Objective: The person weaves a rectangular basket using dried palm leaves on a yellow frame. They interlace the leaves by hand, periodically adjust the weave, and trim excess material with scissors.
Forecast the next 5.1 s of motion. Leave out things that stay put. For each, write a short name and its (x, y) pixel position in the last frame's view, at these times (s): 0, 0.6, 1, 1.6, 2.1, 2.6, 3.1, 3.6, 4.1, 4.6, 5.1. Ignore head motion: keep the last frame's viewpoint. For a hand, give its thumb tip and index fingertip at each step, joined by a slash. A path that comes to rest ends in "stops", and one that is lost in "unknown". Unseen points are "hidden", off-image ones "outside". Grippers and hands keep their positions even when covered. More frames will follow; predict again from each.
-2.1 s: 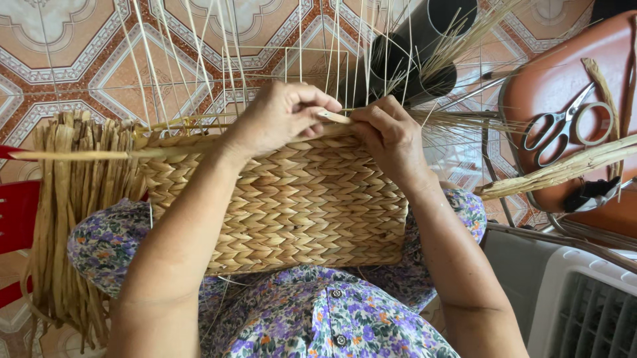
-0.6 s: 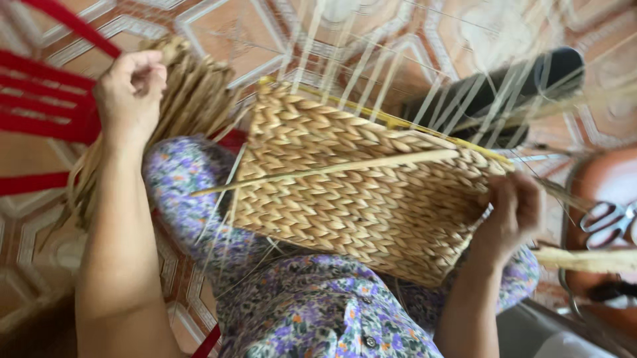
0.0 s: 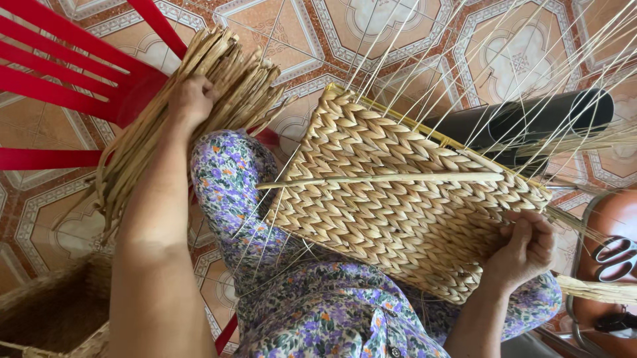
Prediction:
woven rectangular basket on yellow frame: (398, 194) (397, 193) (391, 198) (400, 211) (413, 210) (404, 209) (411, 207) (402, 206) (406, 207) (409, 206) (419, 208)
tapered dried palm leaf strip: (383, 178) (378, 174) (362, 175) (384, 140) (392, 145) (382, 139) (365, 131) (393, 125) (330, 175) (323, 167) (426, 69)
long dried palm leaf strip: hidden (236, 67) (210, 97) (327, 119) (341, 130) (336, 112) (333, 112) (315, 132) (517, 114) (357, 112) (374, 51)
left hand: (217, 93)/(211, 90) (240, 76)/(231, 72) outside (514, 188)/(522, 183) (505, 193)/(509, 181) (495, 177)/(497, 174) (463, 163)/(455, 160) (483, 159)/(480, 156) (507, 163)/(509, 170) (457, 176)/(473, 164) (506, 178)/(496, 160)
right hand: (525, 221)/(525, 218) (521, 215)/(519, 211) (532, 216)/(533, 210) (521, 189)/(525, 190) (511, 211)/(522, 216) (514, 176)/(518, 182) (510, 182)/(516, 172) (499, 172)/(510, 170) (494, 164)/(499, 161) (504, 162)/(515, 159) (488, 165)/(499, 158)

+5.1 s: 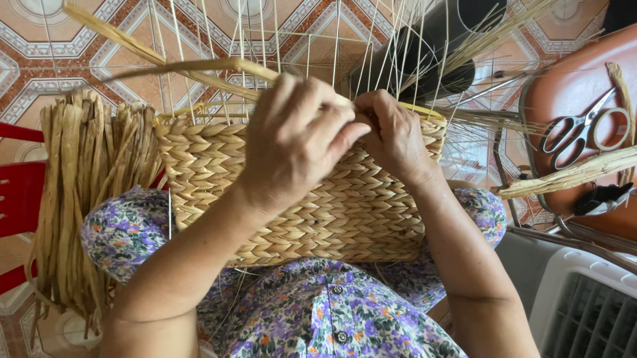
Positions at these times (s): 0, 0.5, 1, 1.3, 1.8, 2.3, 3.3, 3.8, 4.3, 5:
tapered dried palm leaf strip: (209, 66) (186, 133) (192, 160) (198, 183) (174, 125) (190, 188) (223, 173) (198, 172) (185, 151) (280, 210)
long dried palm leaf strip: (174, 65) (304, 46) (278, 166) (157, 167) (291, 48) (306, 122) (174, 193) (196, 142) (249, 57) (291, 42)
left hand: (356, 128)/(336, 116) (341, 81)/(352, 96) (287, 138)/(280, 132) (317, 141)/(327, 124) (320, 110)/(310, 120) (300, 130)/(290, 91) (310, 126)/(303, 130) (308, 132)/(319, 110) (295, 130)/(288, 114) (313, 112)/(306, 100)
right hand: (357, 116)/(361, 104) (358, 110)/(363, 104) (348, 113)/(353, 110) (360, 103)/(362, 92) (345, 108)/(349, 103) (333, 117)/(330, 112) (337, 116)/(337, 109) (348, 96)/(350, 85) (325, 113)/(326, 101) (323, 128)/(330, 124)

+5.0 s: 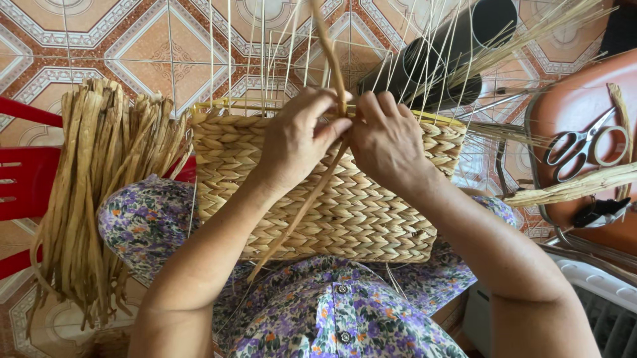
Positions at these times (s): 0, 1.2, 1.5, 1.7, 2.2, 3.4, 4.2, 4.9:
tapered dried palm leaf strip: (302, 211) (301, 202) (301, 201) (306, 198) (304, 201) (299, 199) (300, 200) (300, 205)
long dried palm leaf strip: (328, 50) (250, 146) (312, 125) (311, 146) (335, 120) (322, 117) (173, 217) (152, 130)
left hand: (345, 117)/(340, 105) (349, 131)/(345, 122) (348, 126)/(341, 116) (344, 123)/(337, 119) (316, 125)/(321, 118) (308, 122)/(301, 116) (86, 166)/(95, 153) (264, 124)/(278, 128)
right hand: (349, 133)/(356, 130) (348, 123)/(345, 127) (351, 118)/(347, 124) (349, 120)/(340, 120) (360, 105)/(354, 111) (342, 115)/(335, 119) (344, 123)/(336, 120) (372, 131)/(371, 127)

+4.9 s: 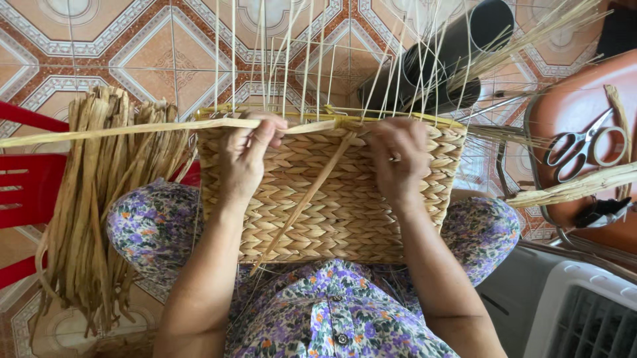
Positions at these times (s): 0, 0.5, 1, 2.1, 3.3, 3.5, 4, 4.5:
woven rectangular basket on yellow frame: (323, 189) (321, 203) (320, 203) (337, 187) (340, 179) (343, 180) (337, 179) (343, 180)
tapered dried palm leaf strip: (304, 202) (298, 213) (299, 208) (313, 192) (397, 81) (212, 149) hidden hidden
long dried palm leaf strip: (159, 128) (148, 168) (197, 131) (257, 117) (389, 115) (300, 72) hidden hidden
left hand: (268, 122)/(283, 127) (184, 156)/(183, 141) (197, 179)/(210, 177) (215, 182)/(209, 182) (358, 124)/(351, 124) (329, 138)/(333, 106) (307, 104)/(286, 84) (332, 89)/(331, 100)
right hand: (375, 129)/(374, 125) (456, 178)/(461, 159) (450, 205)/(447, 191) (472, 178)/(486, 169) (354, 96)/(349, 103) (346, 111)/(343, 116) (332, 106)/(331, 102) (344, 101)/(347, 102)

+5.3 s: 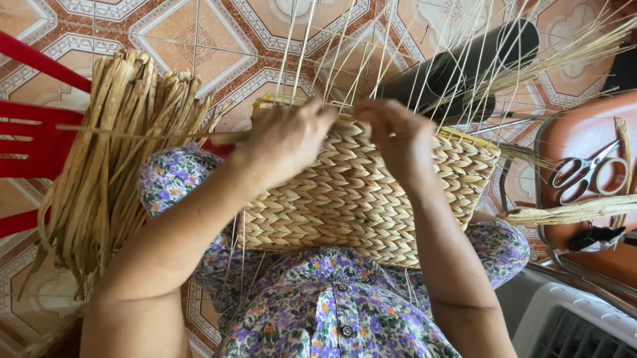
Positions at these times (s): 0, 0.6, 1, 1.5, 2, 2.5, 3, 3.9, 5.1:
left hand: (316, 124)/(324, 116) (337, 108)/(340, 101) (334, 133)/(331, 122) (300, 137)/(312, 122) (312, 113)/(308, 114) (318, 121)/(309, 107) (334, 127)/(331, 121) (288, 112)/(282, 113) (302, 119)/(301, 110)
right hand: (367, 115)/(361, 113) (359, 110)/(359, 101) (344, 115)/(339, 105) (361, 102)/(357, 107) (330, 111)/(333, 106) (332, 102)/(338, 100) (328, 105)/(330, 101) (310, 122)/(310, 110) (317, 99)/(310, 103)

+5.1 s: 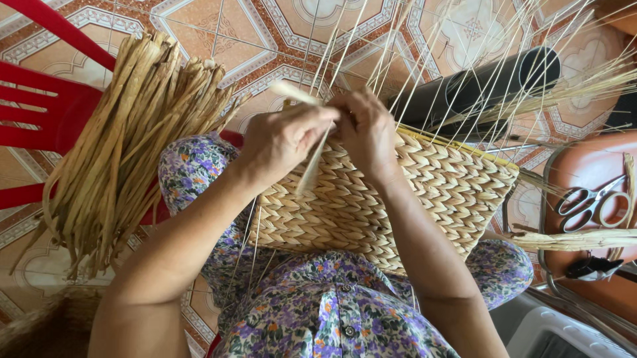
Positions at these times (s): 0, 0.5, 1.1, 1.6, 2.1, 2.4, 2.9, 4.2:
woven rectangular basket on yellow frame: (378, 194) (376, 192) (375, 194) (376, 194) (374, 197) (369, 196) (369, 194) (364, 193)
left hand: (332, 121)/(332, 113) (306, 157)/(311, 113) (329, 100)/(325, 107) (295, 112)/(280, 82) (292, 126)/(296, 119) (290, 102)/(301, 96) (293, 107)/(285, 89) (289, 111)/(270, 105)
right hand: (345, 103)/(338, 106) (351, 104)/(357, 92) (340, 110)/(342, 106) (322, 120)/(322, 111) (323, 115)/(318, 111) (317, 108)/(319, 103) (308, 101)/(300, 100) (301, 103)/(300, 90)

